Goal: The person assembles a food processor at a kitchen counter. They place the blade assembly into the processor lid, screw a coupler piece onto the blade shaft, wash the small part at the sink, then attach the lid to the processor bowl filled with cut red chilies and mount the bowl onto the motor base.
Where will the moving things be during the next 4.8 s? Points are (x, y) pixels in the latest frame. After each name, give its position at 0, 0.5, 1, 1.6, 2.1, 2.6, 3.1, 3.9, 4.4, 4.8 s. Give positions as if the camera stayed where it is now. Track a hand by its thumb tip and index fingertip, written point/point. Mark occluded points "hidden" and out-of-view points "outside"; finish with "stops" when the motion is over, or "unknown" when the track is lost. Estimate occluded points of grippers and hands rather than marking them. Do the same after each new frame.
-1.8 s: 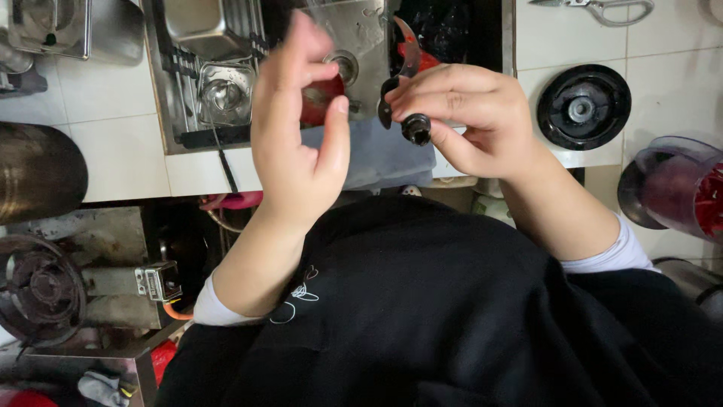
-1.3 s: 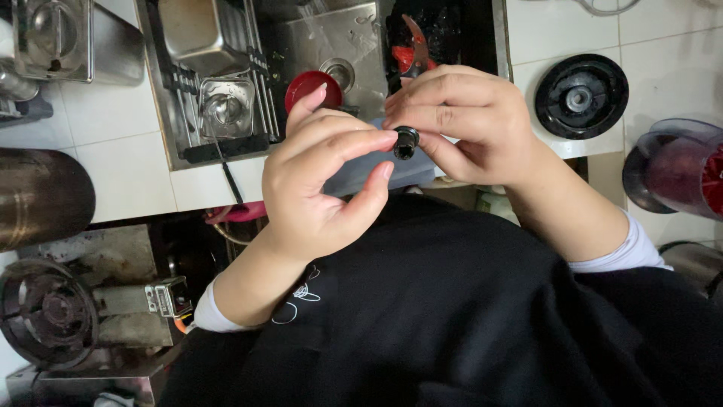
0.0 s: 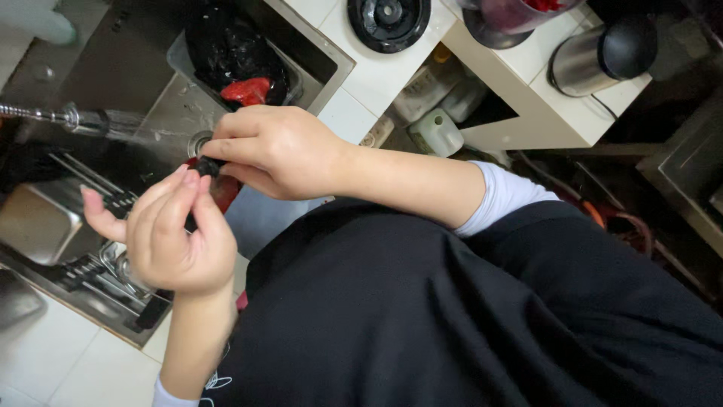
black chopper blade assembly: (208, 166) (249, 163) (269, 158) (255, 158) (254, 152) (307, 148) (471, 71) outside outside outside
left hand: (203, 179)/(195, 180) (222, 169)/(206, 157) (149, 129)/(152, 124) (50, 100)/(6, 79) outside outside (272, 134)/(269, 128) (428, 37)/(429, 21) outside outside
right hand: (231, 173)/(203, 151) (269, 170)/(249, 152) (276, 169)/(259, 155) (260, 168)/(244, 153) (259, 162)/(244, 146) (314, 157)/(308, 138) (474, 86)/(478, 65) outside outside outside

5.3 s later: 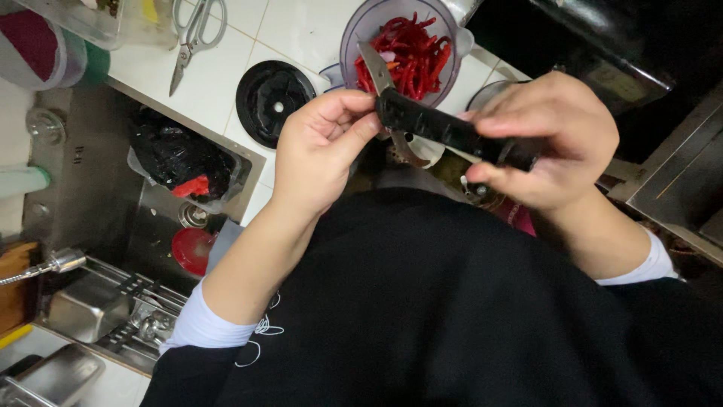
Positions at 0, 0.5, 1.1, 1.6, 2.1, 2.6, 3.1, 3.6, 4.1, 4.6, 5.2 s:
black chopper blade assembly: (441, 128) (439, 142) (470, 82) (461, 31) (497, 19) (550, 14) (550, 7) (498, 11) (499, 16) (493, 13) (487, 19)
clear purple chopper bowl: (401, 54) (401, 54) (401, 54) (401, 54) (401, 54) (413, 64) outside outside outside outside outside
left hand: (375, 119)/(380, 102) (382, 117)/(389, 102) (369, 80)/(376, 60) (391, 85)/(388, 56) (416, 100)/(415, 74) (374, 114)/(353, 91) outside outside outside outside outside
right hand: (469, 170)/(490, 120) (455, 192)/(472, 146) (494, 99)/(519, 71) (472, 31)/(484, 12) (530, 7)/outside outside outside outside (535, 5)/outside (526, 1)/outside (520, 7)/outside

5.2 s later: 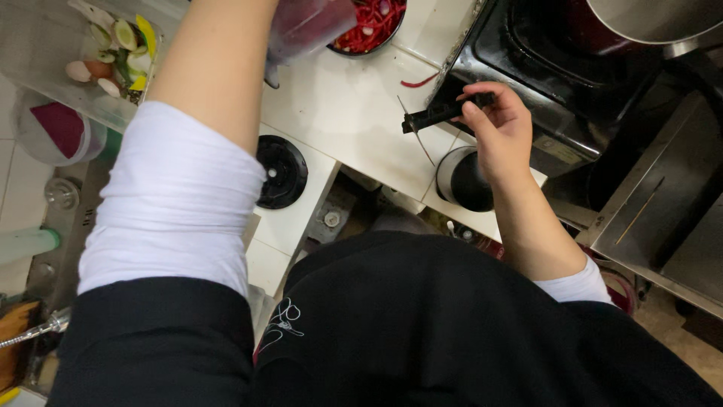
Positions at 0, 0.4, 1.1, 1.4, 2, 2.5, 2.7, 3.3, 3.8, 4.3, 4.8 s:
black chopper blade assembly: (442, 113) (445, 117) (417, 106) (369, 148) (357, 159) (364, 158) (363, 163) (363, 139) stops
clear purple chopper bowl: (310, 28) (314, 58) (325, 134) (346, 147) (355, 150) (363, 153) (363, 154) (357, 136) (366, 136) stops
steel and black chopper motor unit: (465, 180) (465, 180) (465, 180) (465, 180) (465, 180) (465, 180) (465, 180) (465, 180) (465, 180) (465, 180) (441, 183)
right hand: (466, 106)/(468, 89) (468, 109)/(470, 93) (447, 105)/(452, 86) (387, 147)/(382, 127) (372, 175)/(363, 156) (383, 182)/(368, 153) (386, 177)/(377, 157) (420, 115)/(412, 93) (412, 151)/(409, 113) (467, 165)/(474, 145) (459, 198)/(486, 141)

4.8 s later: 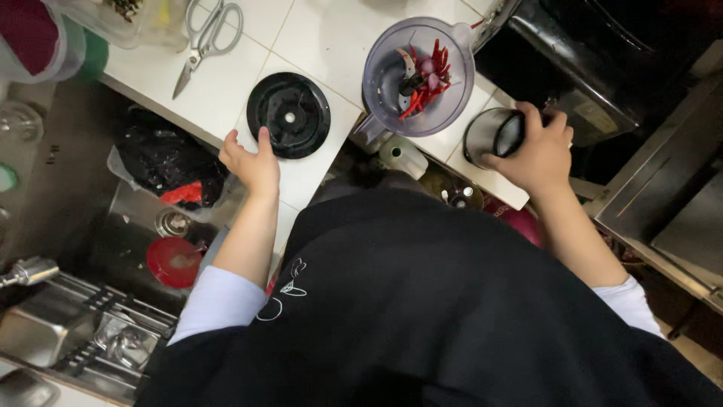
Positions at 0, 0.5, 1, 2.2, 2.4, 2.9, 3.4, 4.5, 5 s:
steel and black chopper motor unit: (499, 138) (691, 191) outside outside outside hidden hidden outside outside
left hand: (264, 129)/(231, 130) (436, 165)/(435, 134) (544, 307)/(528, 284) (560, 340)/(524, 328) (557, 336)/(516, 325) (555, 335)/(518, 325) (558, 331)/(525, 330) (577, 245)/(603, 261) (569, 253)/(601, 264)
right hand: (486, 162)/(522, 104) (709, 212)/(696, 121) (645, 238)/(624, 169) (652, 234)/(612, 174) (673, 255)/(620, 178) outside/(638, 181) outside/(653, 177) (650, 230)/(587, 157) (630, 220)/(579, 172)

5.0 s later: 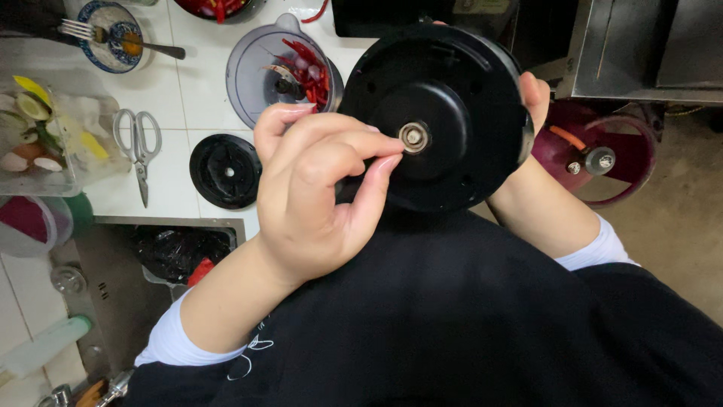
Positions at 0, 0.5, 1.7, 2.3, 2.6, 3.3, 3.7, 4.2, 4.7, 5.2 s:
steel and black chopper motor unit: (436, 116) (431, 115) (434, 133) (434, 121) (439, 120) (454, 109) (449, 116) (428, 121) (416, 111) (419, 107)
left hand: (391, 153)/(364, 152) (388, 176)/(393, 172) (408, 162)/(368, 198) (414, 159)/(403, 147) (407, 168)/(407, 146) (399, 129)/(388, 119) (411, 131)/(396, 121) (381, 134)/(398, 123) (361, 133)/(367, 93) (344, 114)/(321, 82)
right hand: (526, 76)/(450, 62) (523, 74)/(474, 89) (501, 64)/(417, 55) (509, 63)/(423, 40) (521, 63)/(429, 34) (483, 71)/(409, 54) (485, 74)/(409, 57) (515, 76)/(432, 51) (494, 80)/(422, 33) (508, 81)/(436, 27)

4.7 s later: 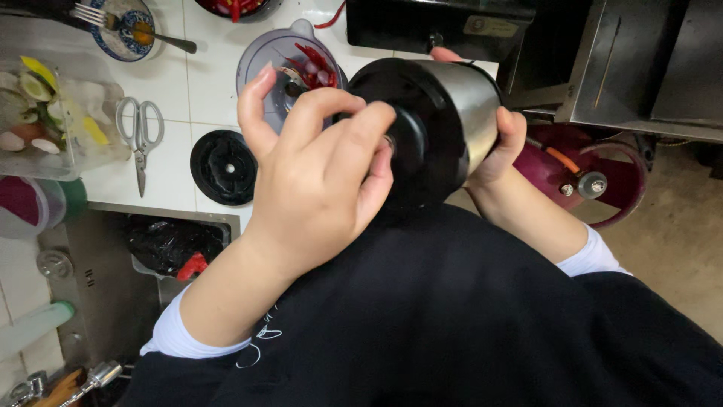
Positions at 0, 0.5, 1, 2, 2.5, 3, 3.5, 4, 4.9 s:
clear purple chopper bowl: (290, 70) (290, 70) (290, 70) (290, 70) (290, 70) (290, 70) (290, 70) (290, 70) (268, 79)
steel and black chopper motor unit: (427, 130) (430, 126) (435, 116) (424, 114) (415, 94) (427, 136) (411, 127) (385, 97) (380, 96)
left hand: (376, 151)/(388, 116) (361, 132)/(343, 100) (397, 152)/(404, 135) (358, 138)/(342, 116) (338, 126)/(330, 89) (346, 122)/(361, 110) (282, 111)/(283, 116) (238, 153)/(234, 141) (299, 138)/(268, 130)
right hand: (506, 109)/(439, 55) (519, 110)/(452, 50) (522, 96)/(471, 99) (507, 97)/(448, 82) (447, 116)/(472, 33) (437, 161)/(482, 85) (389, 157)/(399, 91) (369, 119)/(380, 62) (331, 9)/(334, 9)

